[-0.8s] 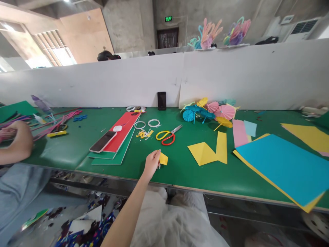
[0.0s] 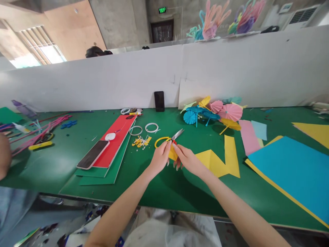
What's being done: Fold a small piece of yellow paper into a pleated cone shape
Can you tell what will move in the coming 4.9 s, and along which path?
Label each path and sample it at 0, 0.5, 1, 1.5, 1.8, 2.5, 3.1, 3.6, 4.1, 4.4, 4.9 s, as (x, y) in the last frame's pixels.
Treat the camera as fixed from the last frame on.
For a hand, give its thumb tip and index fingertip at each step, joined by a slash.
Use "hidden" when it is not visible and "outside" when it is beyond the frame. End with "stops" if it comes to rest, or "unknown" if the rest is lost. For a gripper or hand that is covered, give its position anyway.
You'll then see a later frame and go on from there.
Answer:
small folded yellow paper: (173, 153) (175, 146) (176, 147) (177, 147) (177, 147) (173, 153) (173, 148) (173, 147) (172, 147) (171, 148) (174, 148)
left hand: (172, 143)/(172, 148) (177, 143)/(174, 145) (174, 142)/(171, 134) (174, 144)/(174, 135) (174, 145)/(175, 137) (166, 139)/(171, 136) (173, 144)/(172, 135) (172, 142)/(171, 135) (171, 140)/(171, 135) (171, 140)/(173, 135) (172, 142)/(172, 135)
right hand: (173, 144)/(172, 153) (176, 140)/(178, 149) (178, 139)/(175, 146) (175, 138)/(175, 148) (173, 142)/(176, 149) (168, 151)/(176, 155) (168, 151)/(172, 156) (170, 148)/(174, 142) (170, 147)/(176, 146) (169, 149)/(177, 148) (177, 139)/(175, 139)

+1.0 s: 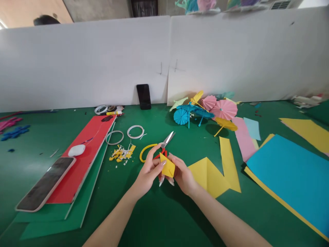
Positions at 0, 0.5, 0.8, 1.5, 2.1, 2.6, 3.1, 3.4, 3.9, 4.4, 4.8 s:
small folded yellow paper: (168, 166) (168, 167) (169, 166) (164, 175) (164, 167) (164, 165) (162, 167) (160, 168) (165, 167) (158, 169) (157, 169)
left hand: (165, 161)/(159, 144) (165, 162)/(164, 147) (165, 163)/(165, 150) (154, 154)/(160, 148) (163, 160)/(161, 147) (162, 158)/(160, 146) (160, 156)/(161, 147) (161, 157)/(162, 147) (162, 158)/(162, 148) (159, 155)/(160, 148) (160, 156)/(163, 151)
right hand: (170, 156)/(165, 164) (166, 155)/(166, 167) (164, 159)/(168, 168) (157, 174)/(168, 176) (157, 174)/(163, 178) (159, 169)/(165, 158) (159, 170)/(167, 165) (158, 174)/(168, 167) (168, 155)/(166, 154) (159, 173)/(160, 164) (164, 169)/(160, 162)

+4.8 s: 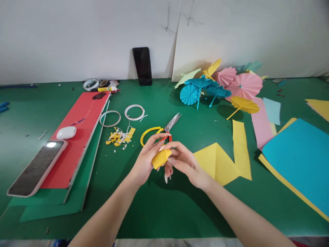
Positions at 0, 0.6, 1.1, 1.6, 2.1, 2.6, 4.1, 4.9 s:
small folded yellow paper: (161, 158) (161, 159) (162, 159) (166, 161) (168, 154) (171, 151) (171, 156) (169, 160)
left hand: (164, 143)/(168, 136) (164, 143)/(168, 137) (165, 144)/(168, 137) (166, 144)/(170, 138) (162, 143)/(164, 133) (166, 146)/(166, 132) (170, 148)/(167, 134) (170, 149)/(169, 140)
right hand: (170, 159)/(165, 151) (170, 162)/(165, 151) (171, 163)/(166, 152) (171, 157)/(169, 151) (172, 153)/(165, 141) (176, 151)/(167, 139) (170, 162)/(166, 139) (160, 162)/(163, 167)

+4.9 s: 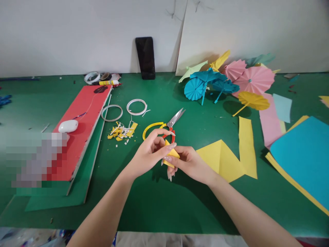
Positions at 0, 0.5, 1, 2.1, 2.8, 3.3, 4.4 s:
small folded yellow paper: (172, 156) (170, 158) (170, 160) (169, 156) (172, 155) (173, 151) (175, 146)
left hand: (173, 145)/(172, 135) (172, 147)/(173, 134) (174, 152)/(177, 135) (168, 141)/(169, 130) (168, 146)/(174, 133) (170, 144)/(175, 132) (172, 140)/(175, 129)
right hand: (163, 158)/(165, 163) (163, 161)/(165, 166) (162, 166)/(164, 170) (162, 165)/(165, 166) (170, 146)/(171, 154) (175, 142)/(174, 155) (178, 137)/(177, 151)

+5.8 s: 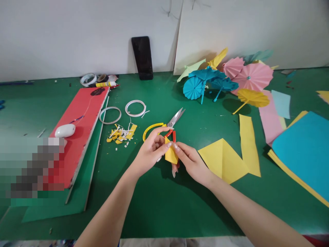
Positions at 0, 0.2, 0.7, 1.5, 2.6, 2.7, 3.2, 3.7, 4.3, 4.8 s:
small folded yellow paper: (171, 152) (168, 155) (167, 156) (177, 154) (179, 153) (179, 153) (181, 153) (180, 153) (173, 151) (174, 153)
left hand: (171, 143)/(171, 130) (169, 145)/(171, 129) (163, 136)/(171, 133) (177, 147)/(177, 134) (177, 142)/(179, 137) (178, 142)/(179, 138) (179, 148)/(178, 144) (178, 150)/(175, 148) (175, 143)/(168, 153) (169, 139)/(173, 140)
right hand: (173, 145)/(170, 154) (169, 151)/(167, 156) (164, 158)/(167, 161) (174, 146)/(174, 156) (174, 155)/(184, 161) (174, 155)/(183, 161) (179, 157)/(190, 166) (177, 155)/(181, 164) (174, 143)/(179, 156) (180, 143)/(181, 158)

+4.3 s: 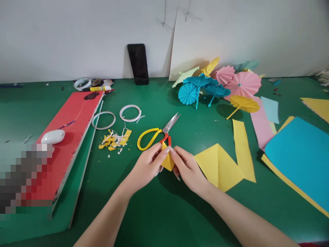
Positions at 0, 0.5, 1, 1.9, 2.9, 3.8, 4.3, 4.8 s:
small folded yellow paper: (168, 158) (169, 160) (170, 160) (173, 154) (179, 163) (178, 164) (170, 157) (165, 166)
left hand: (170, 150)/(163, 160) (164, 145)/(168, 146) (165, 145)/(169, 144) (168, 150)/(168, 162) (188, 177)/(172, 168) (179, 162)/(171, 159) (172, 155)/(166, 146) (165, 148)/(157, 162)
right hand: (169, 150)/(174, 163) (174, 149)/(176, 166) (175, 151)/(178, 167) (174, 157)/(177, 168) (178, 156)/(185, 170) (181, 152)/(183, 169) (171, 152)/(168, 157) (167, 158)/(167, 166)

